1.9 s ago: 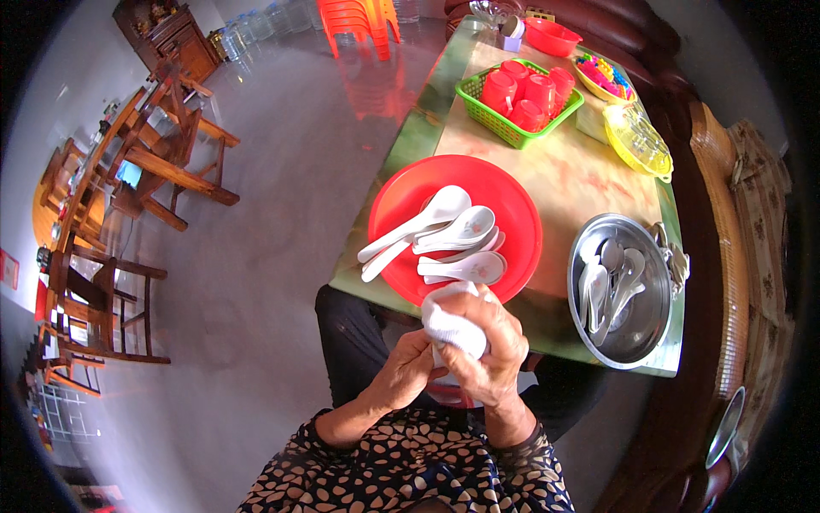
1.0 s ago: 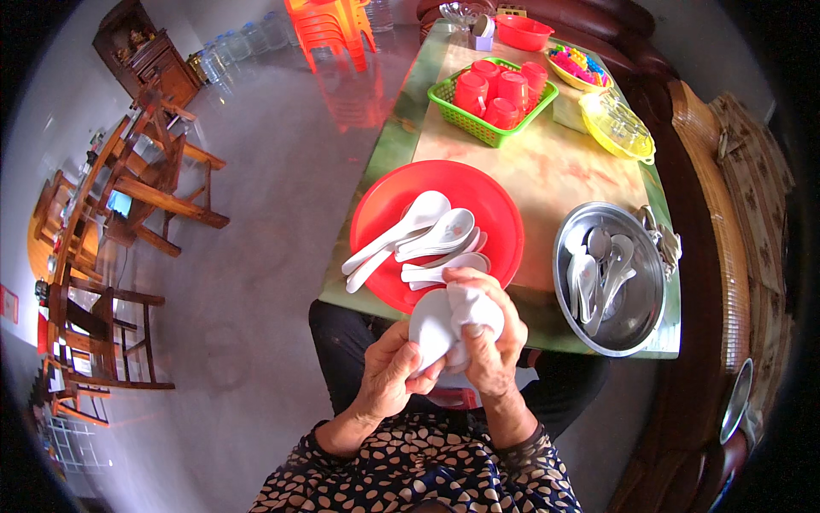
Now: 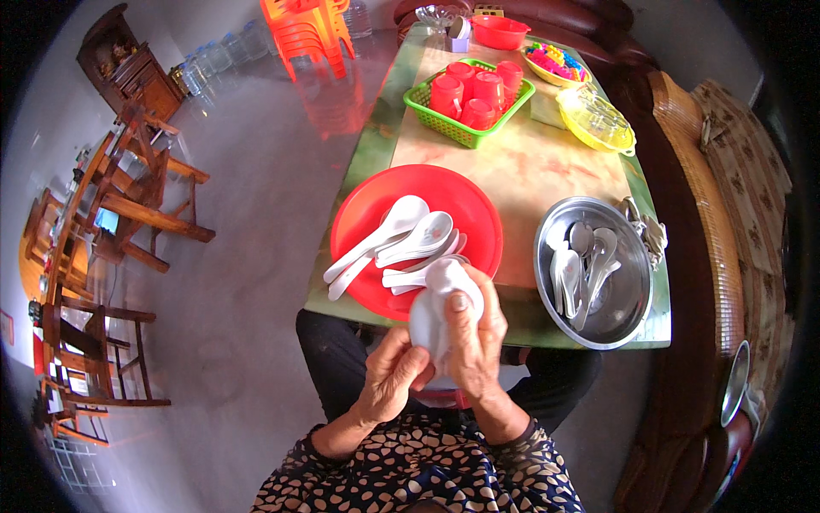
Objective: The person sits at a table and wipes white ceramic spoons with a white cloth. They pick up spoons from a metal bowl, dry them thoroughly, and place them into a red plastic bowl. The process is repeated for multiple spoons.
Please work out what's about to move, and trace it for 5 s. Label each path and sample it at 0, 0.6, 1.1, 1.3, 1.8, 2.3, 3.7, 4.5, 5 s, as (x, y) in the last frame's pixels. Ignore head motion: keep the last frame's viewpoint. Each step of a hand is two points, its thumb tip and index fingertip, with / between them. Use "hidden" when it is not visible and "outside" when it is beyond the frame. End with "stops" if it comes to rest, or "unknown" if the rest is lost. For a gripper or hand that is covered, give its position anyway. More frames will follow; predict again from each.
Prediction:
white cloth: (454, 292) (409, 325) (436, 325) (432, 323) (415, 348) (414, 297) (414, 342) (424, 379) (430, 319)
small white ceramic spoon: (427, 327) (397, 288) (402, 289) (407, 286) (389, 292) (408, 336) (397, 293) (404, 308) (394, 298)
left hand: (417, 351)/(432, 333) (372, 314)/(398, 292) (385, 307)/(403, 294) (383, 307)/(403, 284) (391, 303)/(388, 267) (379, 298)/(411, 278) (371, 292)/(396, 265) (393, 298)/(426, 293) (408, 299)/(399, 260)
right hand: (451, 296)/(450, 271) (397, 341)/(424, 293) (425, 333)/(430, 299) (410, 333)/(415, 302) (408, 354)/(411, 333) (422, 312)/(420, 280) (403, 351)/(416, 318) (418, 381)/(417, 351) (411, 335)/(417, 300)

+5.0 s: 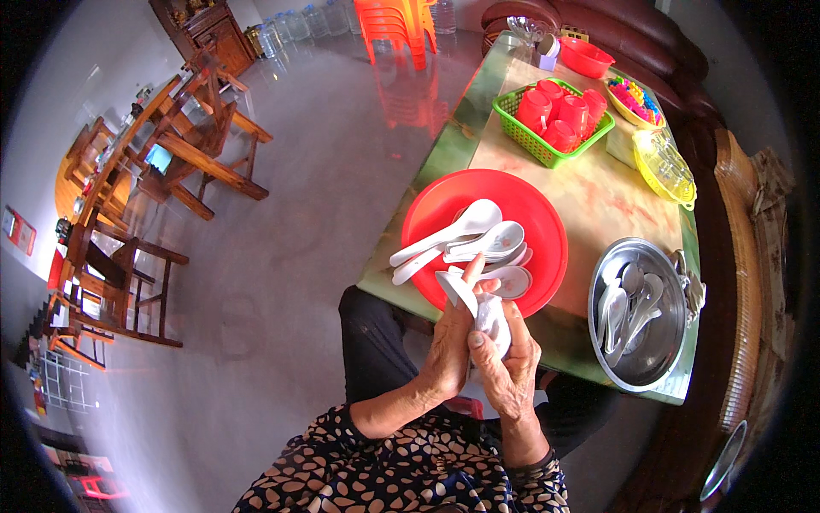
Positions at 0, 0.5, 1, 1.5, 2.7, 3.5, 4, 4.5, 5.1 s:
white cloth: (492, 323) (536, 335) (502, 311) (494, 350) (541, 318) (564, 321) (550, 355) (564, 331) (560, 326)
small white ceramic spoon: (460, 295) (473, 318) (468, 301) (459, 303) (513, 306) (515, 322) (504, 313) (509, 359) (516, 331)
left hand: (477, 299)/(471, 259) (469, 304)/(492, 332) (485, 328)/(488, 293) (472, 307)/(476, 271) (493, 322)/(503, 314) (492, 333)/(493, 334) (490, 319)/(498, 329) (501, 344)/(510, 349) (504, 343)/(509, 335)
right hand: (472, 335)/(483, 302) (515, 346)/(527, 301) (482, 324)/(493, 293) (462, 355)/(480, 323) (513, 326)/(536, 301) (559, 308)/(560, 294) (527, 347)/(526, 320) (559, 304)/(543, 300) (536, 319)/(548, 287)

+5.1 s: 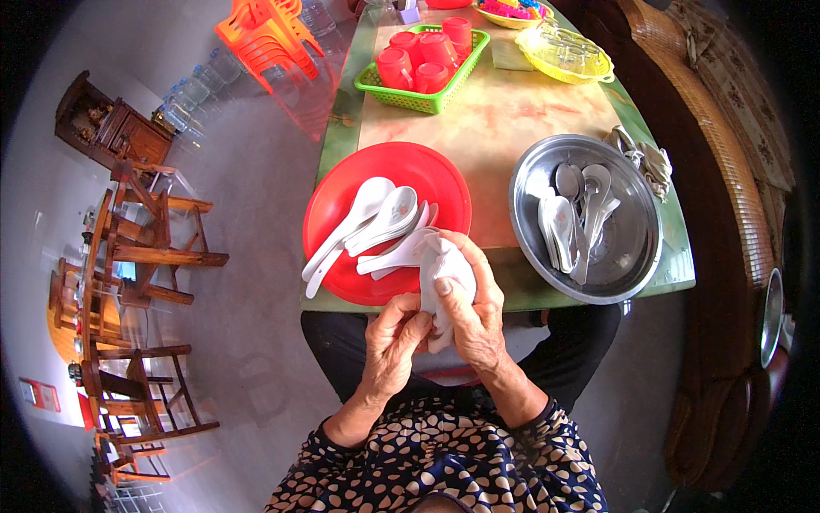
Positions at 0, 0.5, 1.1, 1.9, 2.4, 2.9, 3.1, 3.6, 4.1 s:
white cloth: (446, 282) (449, 291) (403, 298) (442, 349) (484, 304) (483, 279) (483, 269) (482, 246) (482, 246)
small white ceramic spoon: (422, 300) (415, 274) (404, 263) (401, 246) (409, 239) (407, 245) stops
left hand: (426, 314)/(432, 303) (399, 302)/(399, 270) (382, 290)/(409, 268) (386, 254)/(381, 245) (406, 255)/(392, 247) (406, 272)/(389, 249) (396, 277)/(383, 257) (507, 301)/(514, 282) (548, 305)/(557, 285)
right hand: (440, 279)/(446, 238) (460, 253)/(440, 241) (413, 311)/(403, 281) (440, 349)/(433, 330) (478, 307)/(483, 287) (475, 247)/(481, 218) (471, 255)/(476, 216) (595, 268)/(608, 256) (577, 263)/(592, 236)

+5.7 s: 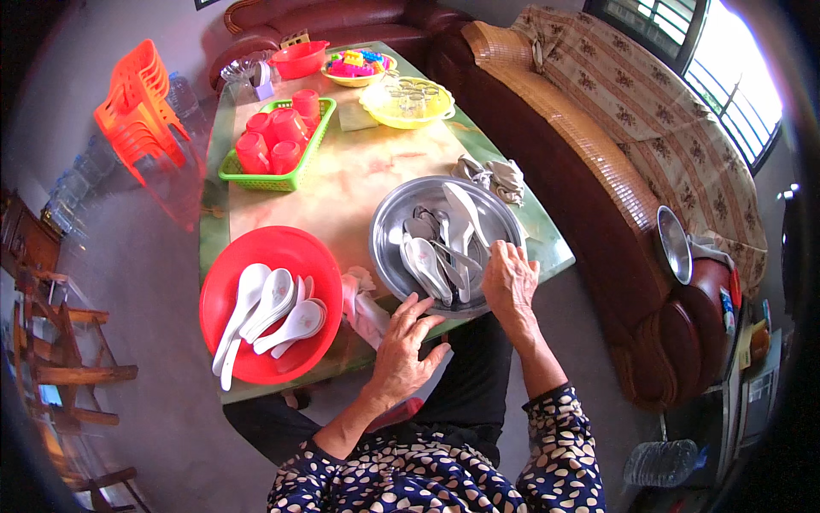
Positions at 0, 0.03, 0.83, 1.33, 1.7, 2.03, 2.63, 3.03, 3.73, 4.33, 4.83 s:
white cloth: (363, 305) (363, 305) (363, 305) (363, 305) (359, 284) (381, 323) (383, 291) (370, 331) (371, 320) (362, 296) (359, 352)
large white ceramic spoon: (468, 212) (469, 212) (403, 247) (296, 270) (311, 295) (331, 308) (363, 316) (367, 312) (362, 326) (357, 330) (361, 322)
left hand: (445, 346)/(442, 318) (444, 346)/(442, 318) (435, 293)/(444, 291) (315, 314)/(334, 323) (325, 345)/(323, 321) (340, 358)/(329, 331) (369, 368)/(363, 339) (366, 370)/(359, 344) (366, 375)/(356, 345) (369, 375)/(359, 345) (377, 383)/(356, 346)
right hand: (495, 262)/(496, 254) (498, 263)/(499, 255) (450, 313)/(443, 306) (370, 375)/(366, 374) (361, 323)/(350, 290) (381, 341)/(385, 309) (381, 306)/(381, 274) (381, 358)/(367, 328) (380, 323)/(371, 302) (366, 306)/(369, 282) (377, 363)/(361, 344)

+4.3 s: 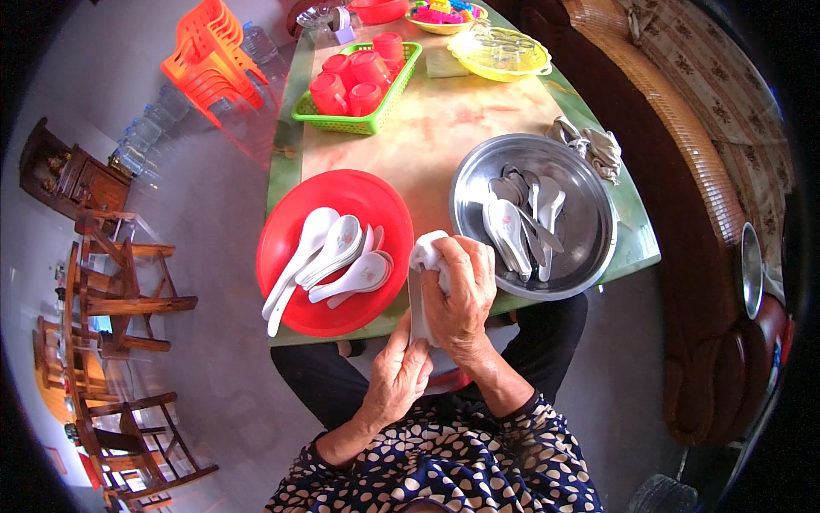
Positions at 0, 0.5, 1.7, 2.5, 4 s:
white cloth: (429, 256) (414, 318) (414, 281) (427, 290) (497, 236)
large white ceramic spoon: (419, 292) (425, 284) (415, 287) (424, 271) (444, 300)
left hand: (422, 344)/(419, 308) (430, 353)/(415, 309) (418, 347)/(413, 304) (421, 324)/(424, 307) (431, 343)/(434, 326)
right hand: (433, 269)/(439, 243) (434, 333)/(419, 310) (432, 288)/(415, 272) (443, 307)/(438, 274) (499, 238)/(505, 213)

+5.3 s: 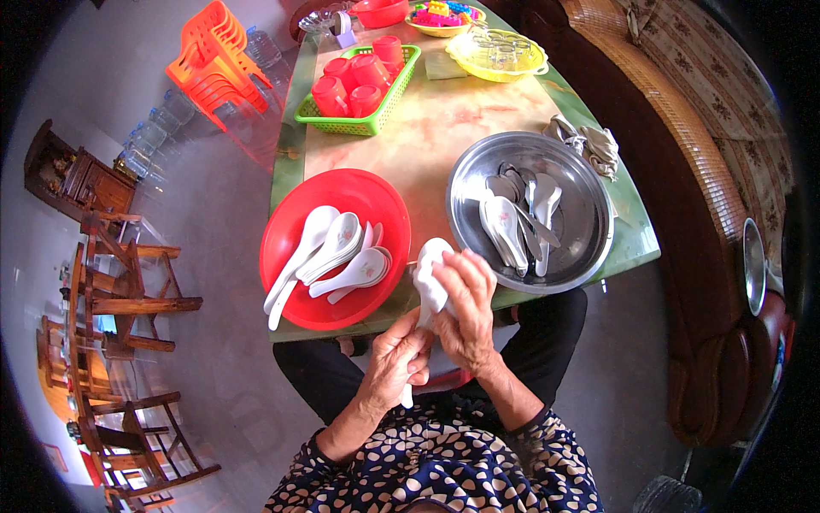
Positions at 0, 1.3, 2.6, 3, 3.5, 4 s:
white cloth: (433, 285) (431, 277) (412, 281) (406, 275) (406, 304) (373, 355)
large white ceramic spoon: (429, 285) (419, 264) (417, 242) (417, 245) (421, 231) (341, 258)
left hand: (422, 330)/(427, 304) (413, 321)/(419, 290) (412, 334)/(426, 336) (412, 336)/(424, 341) (416, 336)/(429, 339) (322, 246)/(333, 214)
right hand: (439, 312)/(437, 268) (422, 296)/(432, 255) (412, 305)/(406, 269) (410, 298)/(403, 263) (414, 326)/(398, 294) (389, 367)/(368, 335)

